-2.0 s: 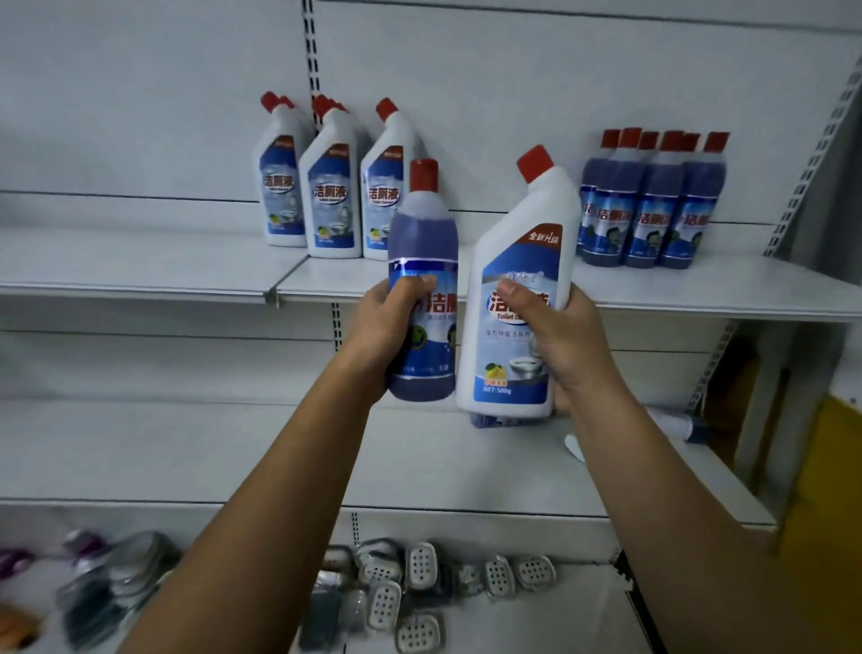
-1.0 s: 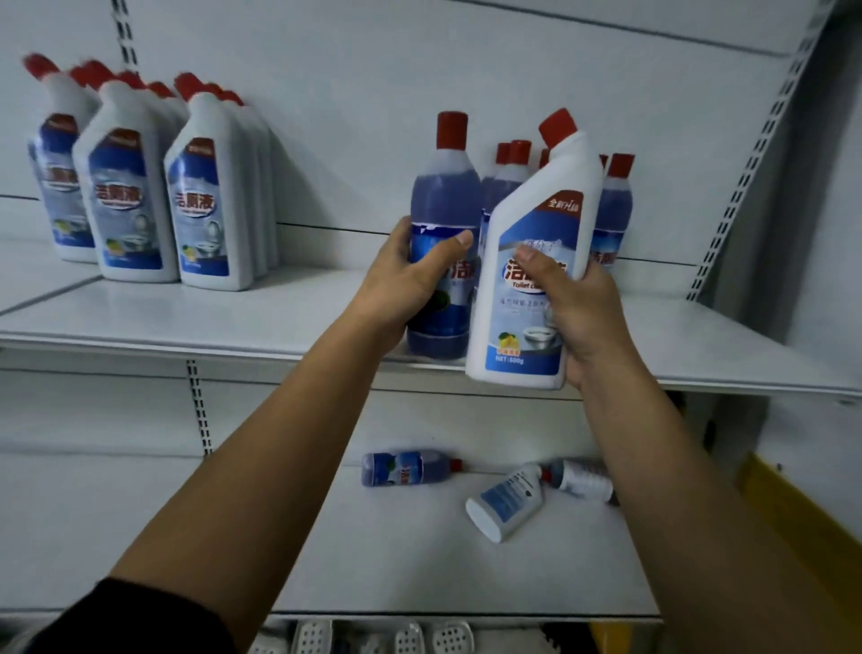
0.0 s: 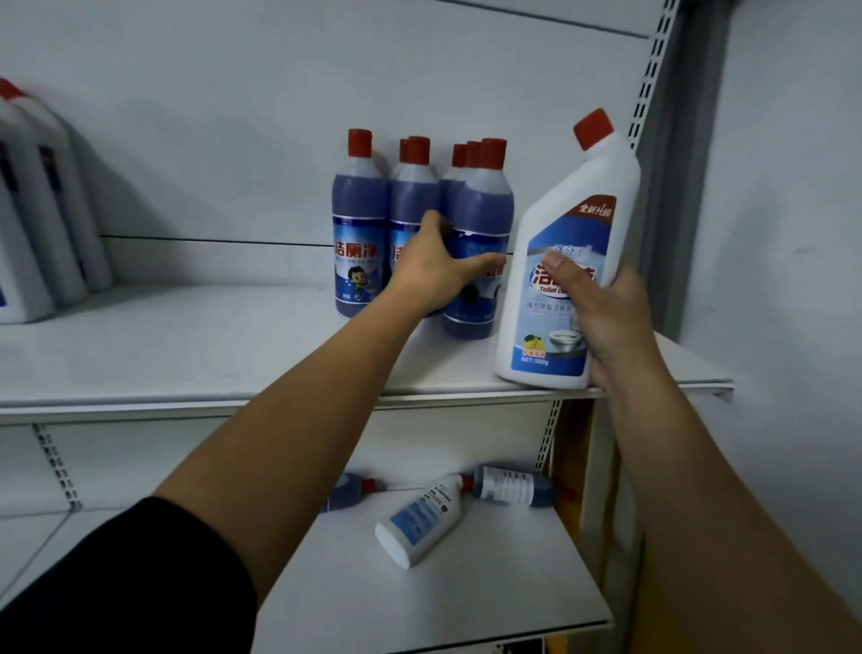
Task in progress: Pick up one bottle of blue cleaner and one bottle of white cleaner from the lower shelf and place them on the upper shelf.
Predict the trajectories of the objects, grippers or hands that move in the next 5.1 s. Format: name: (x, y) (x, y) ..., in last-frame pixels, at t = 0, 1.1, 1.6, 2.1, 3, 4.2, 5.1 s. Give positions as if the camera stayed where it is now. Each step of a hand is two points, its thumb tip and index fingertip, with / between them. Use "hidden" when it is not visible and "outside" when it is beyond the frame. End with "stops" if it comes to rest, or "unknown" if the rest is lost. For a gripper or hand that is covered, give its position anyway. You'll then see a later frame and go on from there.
blue cleaner bottle with blue label: (478, 245) (454, 271) stops
white angled-neck cleaner bottle: (566, 267) (16, 240) outside outside outside outside hidden
left hand: (499, 255)/(456, 229) (5, 350)/(12, 341) outside outside outside outside outside
right hand: (544, 252)/(561, 249) (30, 236)/(97, 218) outside outside outside outside outside

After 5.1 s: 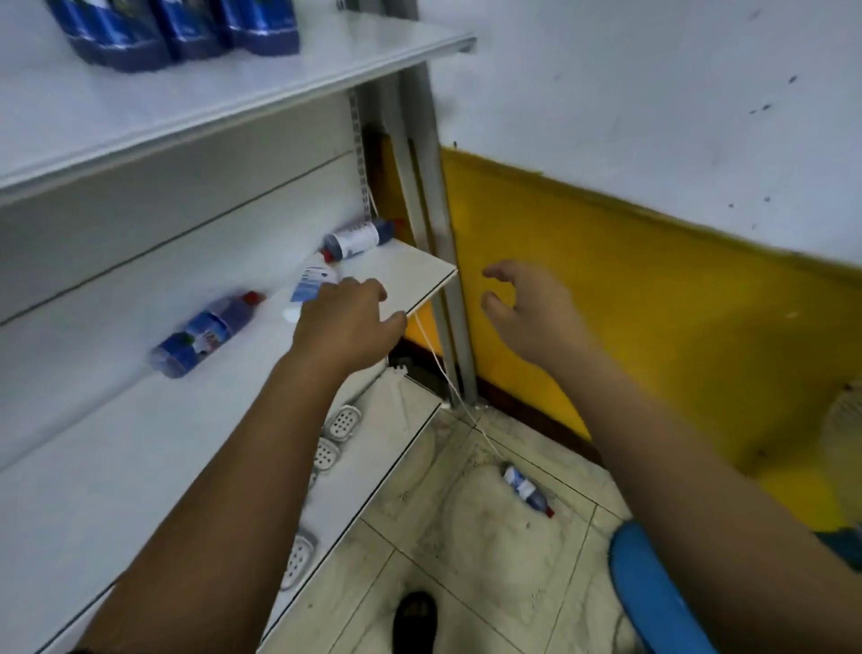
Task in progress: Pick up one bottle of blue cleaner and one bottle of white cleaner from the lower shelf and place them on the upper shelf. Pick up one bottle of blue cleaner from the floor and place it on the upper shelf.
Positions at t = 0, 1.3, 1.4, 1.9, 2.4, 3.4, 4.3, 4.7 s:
dark blue cleaner bottle with white label: (527, 490) (532, 493) (530, 492) (524, 480) (495, 373) (331, 261) (318, 274) (314, 266)
blue cleaner bottle with blue label: (205, 334) (205, 334) (205, 334) (205, 334) (205, 334) (205, 334) (234, 324) (256, 311)
left hand: (404, 308)/(384, 288) (448, 469)/(444, 458) (446, 470)/(440, 459) (452, 441)/(446, 430) (470, 385)/(451, 351) (255, 314)/(234, 295) (256, 317)/(225, 317) (268, 286)/(264, 298)
right hand: (485, 288)/(485, 267) (527, 510)/(540, 489) (524, 506)/(536, 487) (520, 476)/(528, 465) (506, 371)/(511, 341) (322, 197)/(323, 196) (288, 245)/(301, 225) (290, 224)/(294, 219)

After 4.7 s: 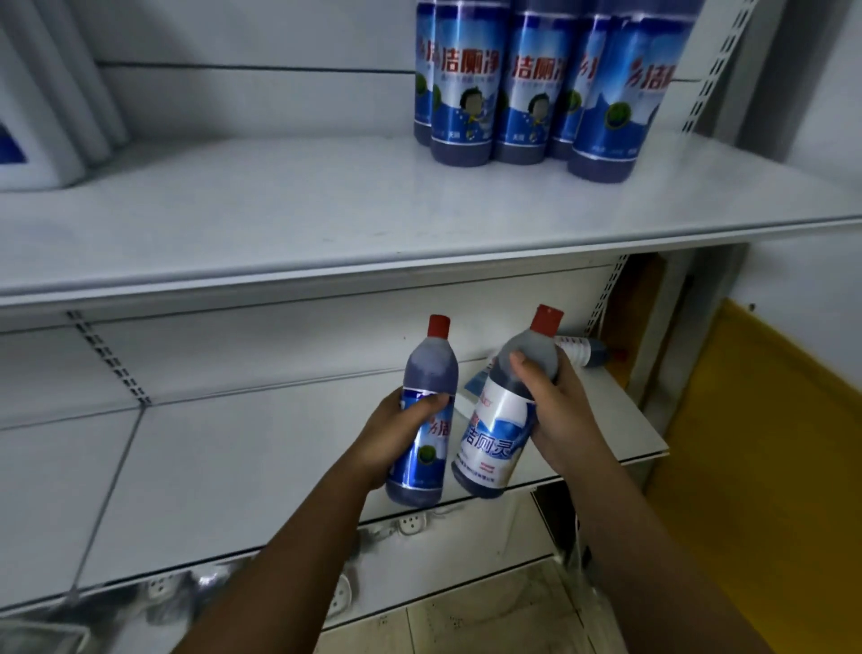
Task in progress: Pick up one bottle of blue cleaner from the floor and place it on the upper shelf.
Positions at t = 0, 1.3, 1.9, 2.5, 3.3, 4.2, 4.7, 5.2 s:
dark blue cleaner bottle with white label: (506, 407) (811, 239) (831, 150) (841, 177) (240, 158) hidden hidden hidden
blue cleaner bottle with blue label: (424, 415) (533, 129) (552, 51) (558, 45) stops
left hand: (449, 400)/(440, 401) (609, 46)/(537, 9) (603, 33)/(534, 9) (566, 168)/(504, 138) (59, 249)/(27, 231) outside outside unknown
right hand: (508, 358)/(514, 342) outside outside outside outside unknown

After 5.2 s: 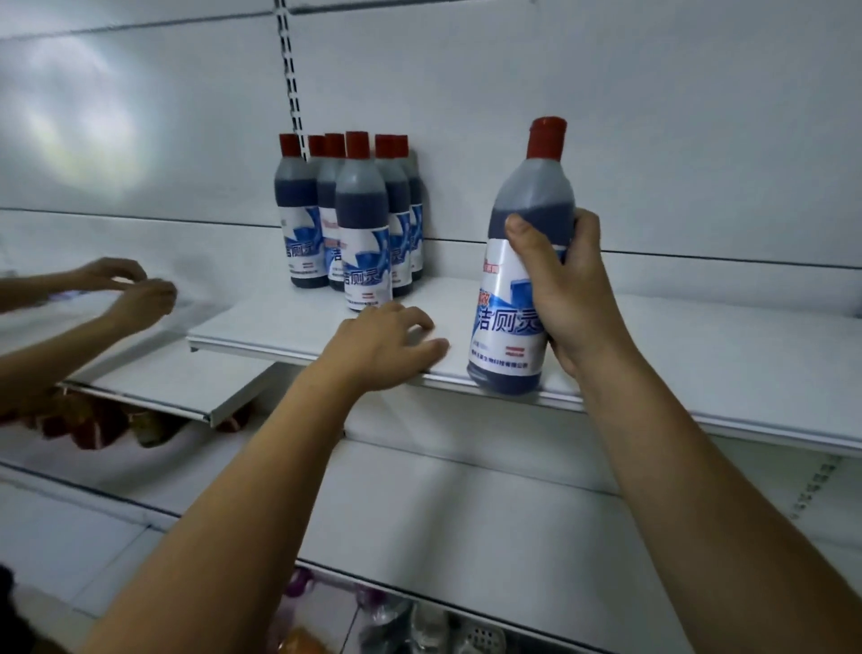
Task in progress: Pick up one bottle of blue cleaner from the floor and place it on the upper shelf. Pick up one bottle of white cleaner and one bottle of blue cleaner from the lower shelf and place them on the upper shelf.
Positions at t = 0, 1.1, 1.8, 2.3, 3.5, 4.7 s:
dark blue cleaner bottle with white label: (523, 266) (304, 235) (349, 221) (350, 227) hidden hidden
left hand: (447, 339)/(428, 324) (280, 309)/(289, 300) (272, 309)/(282, 304) (283, 319)/(290, 307) outside outside
right hand: (507, 221)/(538, 211) (282, 301)/(338, 256) (302, 278)/(336, 284) (336, 327)/(356, 324) outside outside

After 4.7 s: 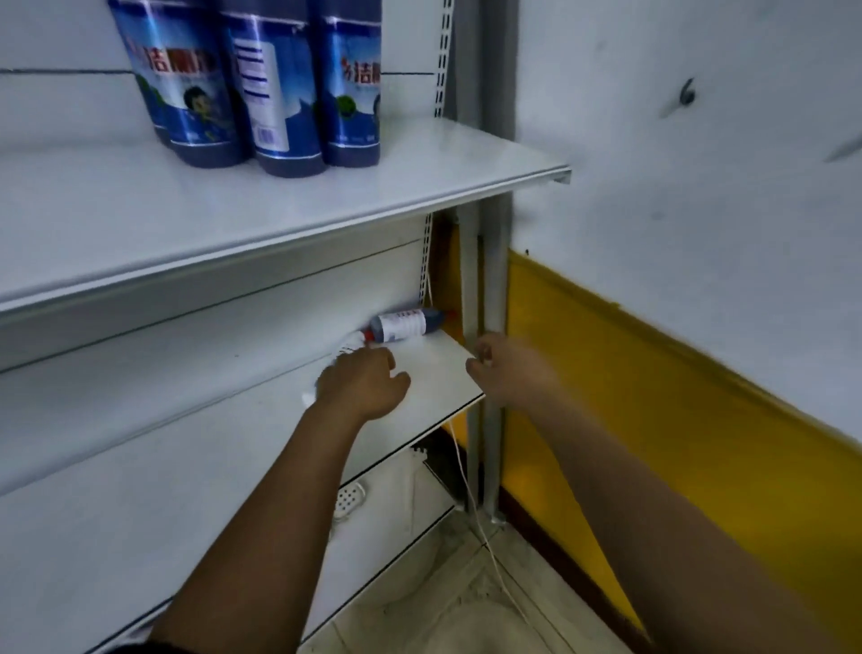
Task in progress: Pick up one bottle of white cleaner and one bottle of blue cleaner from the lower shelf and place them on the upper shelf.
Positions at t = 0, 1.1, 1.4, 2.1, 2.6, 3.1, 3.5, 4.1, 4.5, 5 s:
white angled-neck cleaner bottle: (337, 360) (346, 379) (346, 384) (419, 365) (492, 306) (310, 220) outside hidden hidden outside
dark blue cleaner bottle with white label: (407, 324) (408, 327) (409, 341) (458, 335) (539, 276) (439, 185) outside hidden outside outside
left hand: (404, 374)/(392, 368) (360, 379)/(324, 365) (374, 403)/(319, 380) (426, 357)/(434, 358) (521, 304)/(496, 289) (354, 209)/(317, 198) unknown
right hand: (468, 357)/(474, 348) (393, 315)/(403, 313) (405, 377)/(407, 346) (456, 339)/(451, 334) (545, 295)/(519, 275) (428, 220)/(417, 175) outside unknown

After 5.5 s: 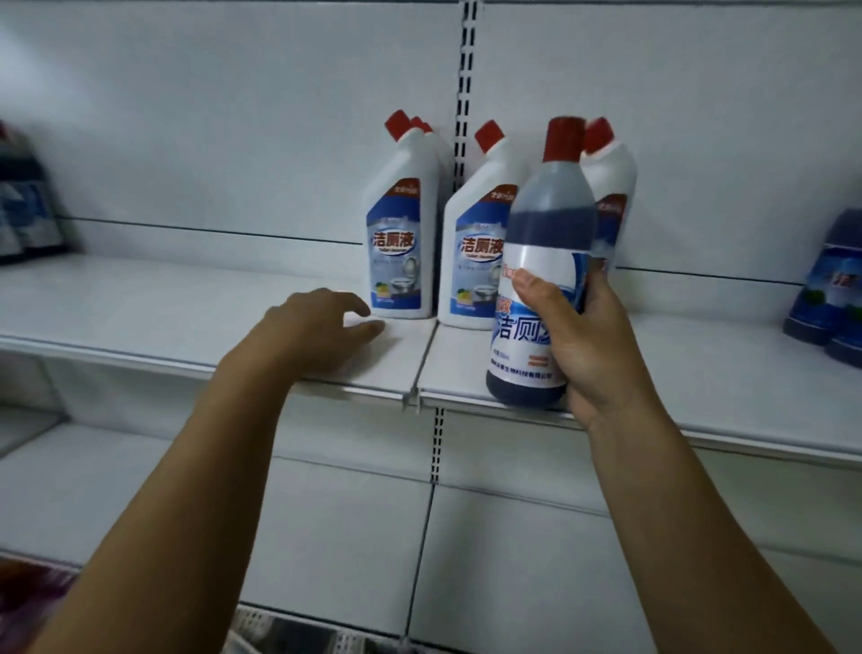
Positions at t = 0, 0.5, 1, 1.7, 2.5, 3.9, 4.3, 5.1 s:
dark blue cleaner bottle with white label: (544, 270) (262, 258) (65, 232) outside outside outside outside outside
left hand: (387, 322)/(368, 314) (193, 330)/(201, 323) (59, 305)/(78, 296) outside outside outside outside outside
right hand: (512, 279)/(532, 249) (220, 255)/(255, 248) (22, 227)/(65, 218) outside outside outside outside outside

